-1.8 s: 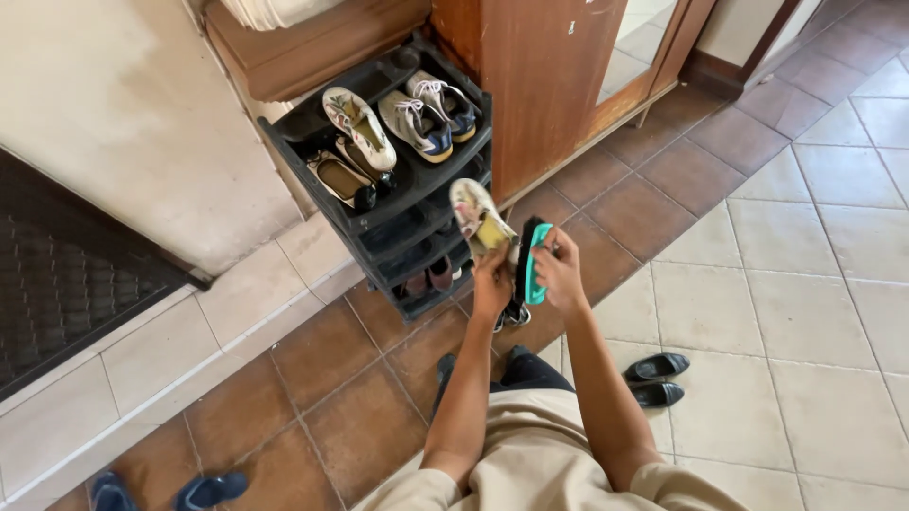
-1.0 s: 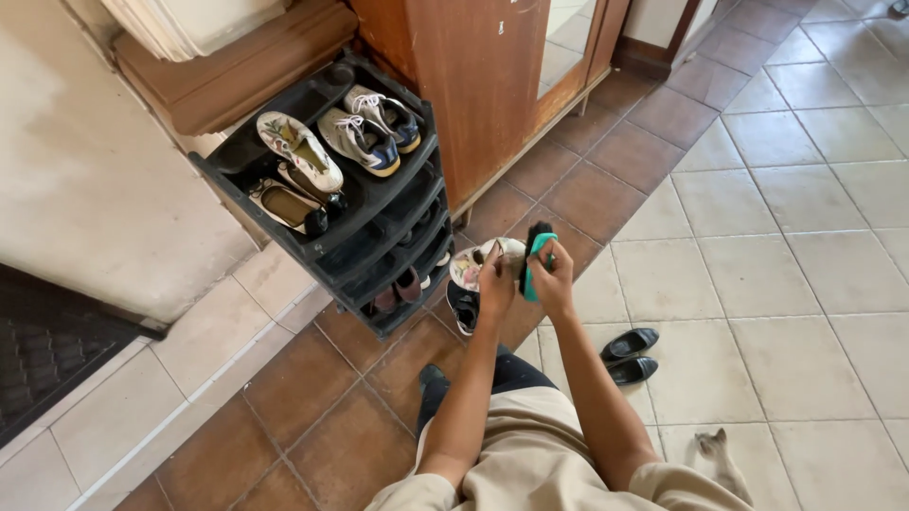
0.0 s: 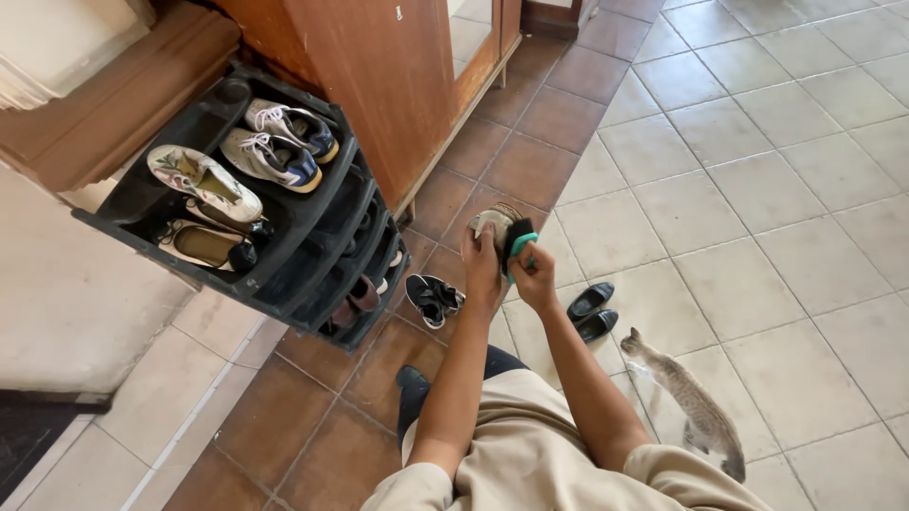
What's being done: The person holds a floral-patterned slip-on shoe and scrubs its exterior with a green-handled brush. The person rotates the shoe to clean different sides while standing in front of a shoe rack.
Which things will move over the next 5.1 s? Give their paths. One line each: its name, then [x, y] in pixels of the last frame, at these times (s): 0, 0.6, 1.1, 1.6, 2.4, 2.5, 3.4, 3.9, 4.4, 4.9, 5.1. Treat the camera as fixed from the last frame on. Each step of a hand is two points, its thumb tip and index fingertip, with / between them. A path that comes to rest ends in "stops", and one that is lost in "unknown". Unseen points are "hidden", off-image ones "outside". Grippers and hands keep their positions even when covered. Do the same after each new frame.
floral slip-on shoe: [494, 224] [354, 185] [252, 151] [242, 147] [313, 140] [317, 144] [292, 135] [321, 150] [364, 154] [411, 145] [398, 132]
green-handled scrub brush: [520, 246] [415, 200] [330, 210] [298, 196] [358, 149] [361, 144] [340, 134] [368, 137] [417, 153] [443, 138] [421, 162]
left hand: [489, 224]/[491, 220] [383, 195]/[371, 175] [297, 197]/[299, 178] [289, 188]/[287, 167] [339, 147]/[318, 135] [347, 153]/[323, 136] [326, 134]/[311, 125] [341, 149]/[330, 136] [375, 146]/[354, 139] [400, 147]/[381, 140] [389, 131]/[366, 114]
right hand: [513, 257]/[525, 265] [424, 181]/[436, 169] [328, 189]/[330, 172] [292, 184]/[303, 169] [354, 172]/[354, 161] [359, 164]/[359, 157] [335, 152]/[337, 146] [362, 140]/[369, 134] [414, 151]/[421, 138] [455, 127]/[471, 120] [432, 150]/[447, 145]

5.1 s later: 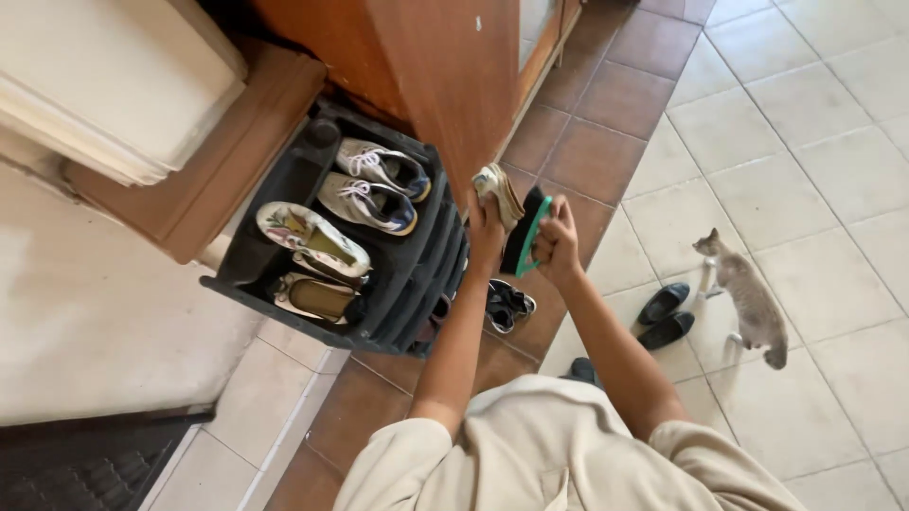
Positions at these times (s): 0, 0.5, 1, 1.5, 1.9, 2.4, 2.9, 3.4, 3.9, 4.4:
floral slip-on shoe: [496, 193] [417, 186] [370, 204] [370, 214] [392, 207] [411, 206] [419, 195] [376, 201] [358, 218] [366, 189]
green-handled scrub brush: [527, 231] [466, 220] [453, 216] [456, 241] [436, 224] [472, 199] [464, 197] [431, 244] [421, 234] [428, 206]
left hand: [488, 194]/[461, 173] [441, 201]/[435, 187] [403, 233]/[413, 206] [395, 235]/[397, 208] [400, 207]/[366, 206] [408, 206]/[379, 205] [419, 232]/[389, 207] [402, 233]/[362, 212] [414, 268]/[392, 233] [419, 241]/[407, 213]
right hand: [540, 220]/[556, 214] [476, 204]/[487, 193] [447, 197]/[457, 186] [445, 231]/[454, 214] [442, 244]/[449, 242] [462, 191]/[475, 186] [475, 175]/[484, 171] [436, 218]/[443, 208] [422, 209]/[432, 198] [426, 184]/[439, 173]

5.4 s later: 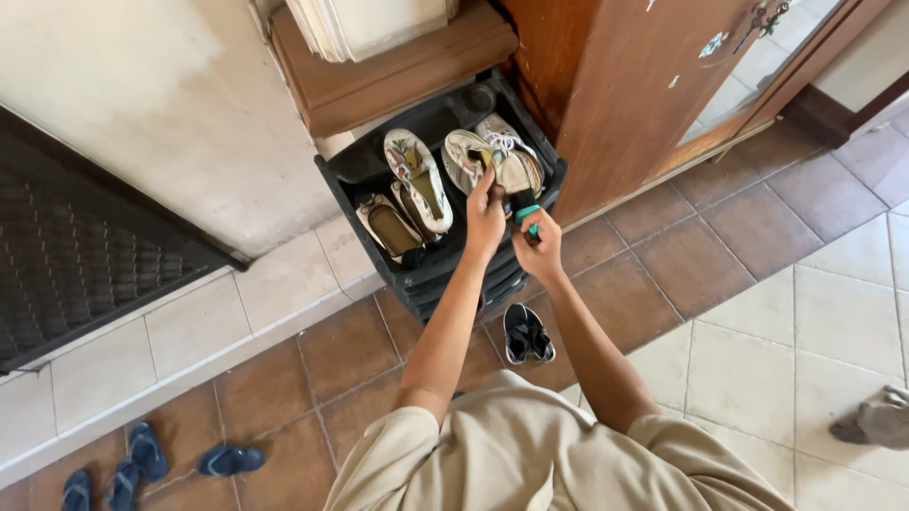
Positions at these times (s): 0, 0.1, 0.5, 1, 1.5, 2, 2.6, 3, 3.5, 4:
floral slip-on shoe: [491, 163] [487, 162] [487, 154] [504, 174] [494, 156] [505, 174] [514, 174] [511, 178] [500, 183] [491, 182]
green-handled scrub brush: [525, 213] [530, 208] [529, 211] [532, 219] [519, 236] [539, 211] [534, 219] [524, 230] [526, 234] [537, 227]
left hand: [500, 188]/[494, 163] [497, 193]/[492, 170] [488, 189]/[501, 171] [515, 211]/[513, 205] [509, 194]/[509, 186] [508, 182]/[490, 162] [508, 180]/[488, 156] [504, 187]/[485, 161] [499, 191]/[479, 164] [511, 203]/[492, 177]
right hand: [514, 224]/[521, 229] [516, 215]/[527, 219] [535, 192]/[553, 187] [539, 197]/[548, 201] [529, 218]/[545, 213] [525, 225]/[529, 228] [522, 228]/[529, 236] [514, 234]/[523, 242] [517, 231]/[527, 237] [531, 220]/[545, 226]

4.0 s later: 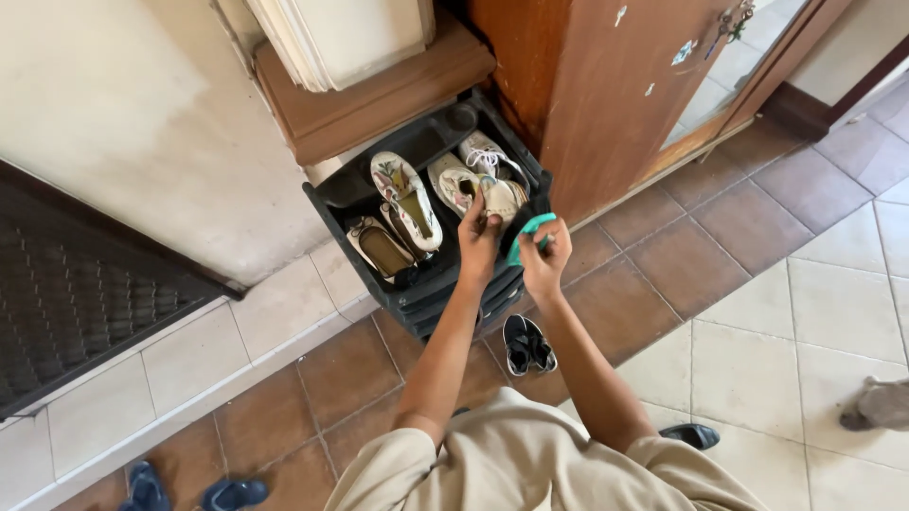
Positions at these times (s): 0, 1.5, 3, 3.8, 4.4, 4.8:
floral slip-on shoe: [481, 193] [572, 210] [567, 197] [521, 172] [481, 171] [459, 183]
green-handled scrub brush: [528, 236] [599, 248] [590, 243] [562, 224] [514, 243] [495, 248]
left hand: [502, 212]/[482, 187] [545, 241]/[540, 209] [551, 215]/[550, 184] [526, 202]/[518, 174] [486, 205]/[498, 172] [469, 214]/[487, 189]
right hand: [522, 229]/[536, 234] [622, 238]/[629, 257] [615, 236]/[623, 258] [574, 217]/[597, 229] [511, 233]/[528, 236] [497, 229]/[513, 232]

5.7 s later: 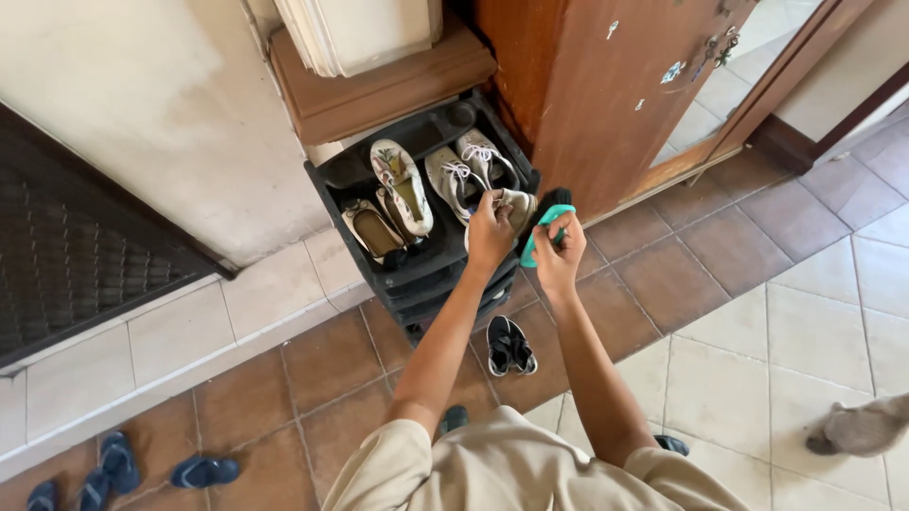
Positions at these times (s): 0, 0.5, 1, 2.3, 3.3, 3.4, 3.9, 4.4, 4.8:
floral slip-on shoe: [508, 213] [540, 216] [519, 223] [451, 156] [512, 165] [515, 180] [554, 216] [559, 226] [513, 228]
green-handled scrub brush: [547, 227] [560, 240] [546, 253] [508, 228] [538, 240] [549, 242] [580, 243] [586, 245] [560, 231]
left hand: [506, 203]/[502, 191] [526, 208]/[532, 195] [506, 203]/[510, 209] [488, 215]/[490, 194] [512, 186]/[508, 174] [518, 188]/[515, 174] [577, 218]/[559, 207] [559, 210]/[559, 226] [528, 207]/[525, 223]
right hand: [536, 226]/[551, 235] [568, 240]/[583, 230] [558, 243]/[566, 239] [527, 206]/[521, 205] [544, 238]/[533, 238] [552, 243]/[541, 241] [585, 247]/[572, 246] [591, 252]/[580, 252] [566, 236]/[553, 238]

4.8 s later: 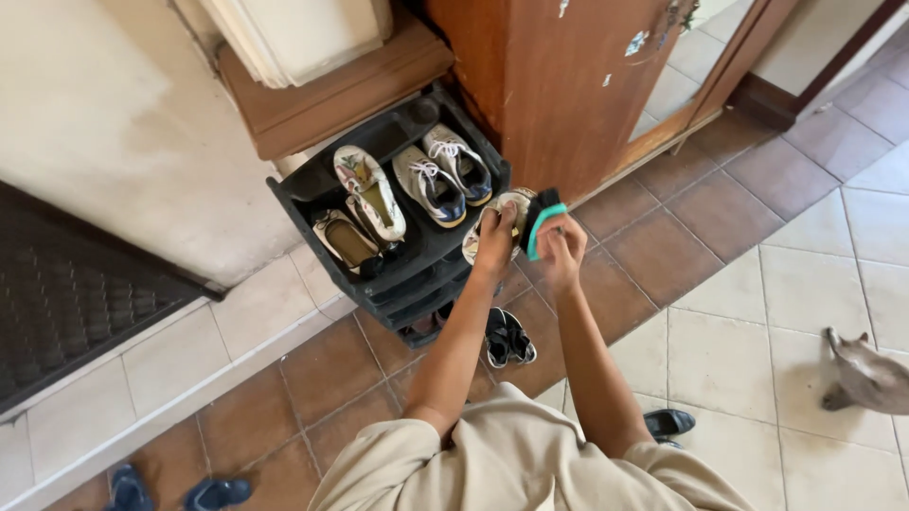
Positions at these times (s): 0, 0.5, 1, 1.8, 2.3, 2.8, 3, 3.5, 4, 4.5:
floral slip-on shoe: [497, 223] [447, 236] [441, 240] [472, 197] [517, 178] [532, 213] [502, 208] [450, 221] [431, 229] [463, 218]
green-handled scrub brush: [543, 223] [484, 220] [475, 230] [552, 228] [578, 236] [566, 223] [525, 249] [484, 259] [481, 252] [514, 230]
left hand: [510, 200]/[509, 217] [452, 211]/[455, 219] [442, 217]/[446, 221] [526, 213]/[508, 230] [550, 226]/[548, 230] [522, 193]/[526, 209] [513, 195]/[504, 201] [464, 209]/[448, 203] [460, 223]/[451, 214] [484, 231]/[487, 214]
right hand: [549, 227]/[536, 230] [491, 227]/[481, 233] [480, 230]/[470, 236] [568, 226]/[559, 227] [604, 223]/[599, 221] [570, 230]/[559, 229] [523, 257]/[515, 257] [482, 259]/[475, 265] [485, 253]/[476, 259] [523, 233]/[514, 236]

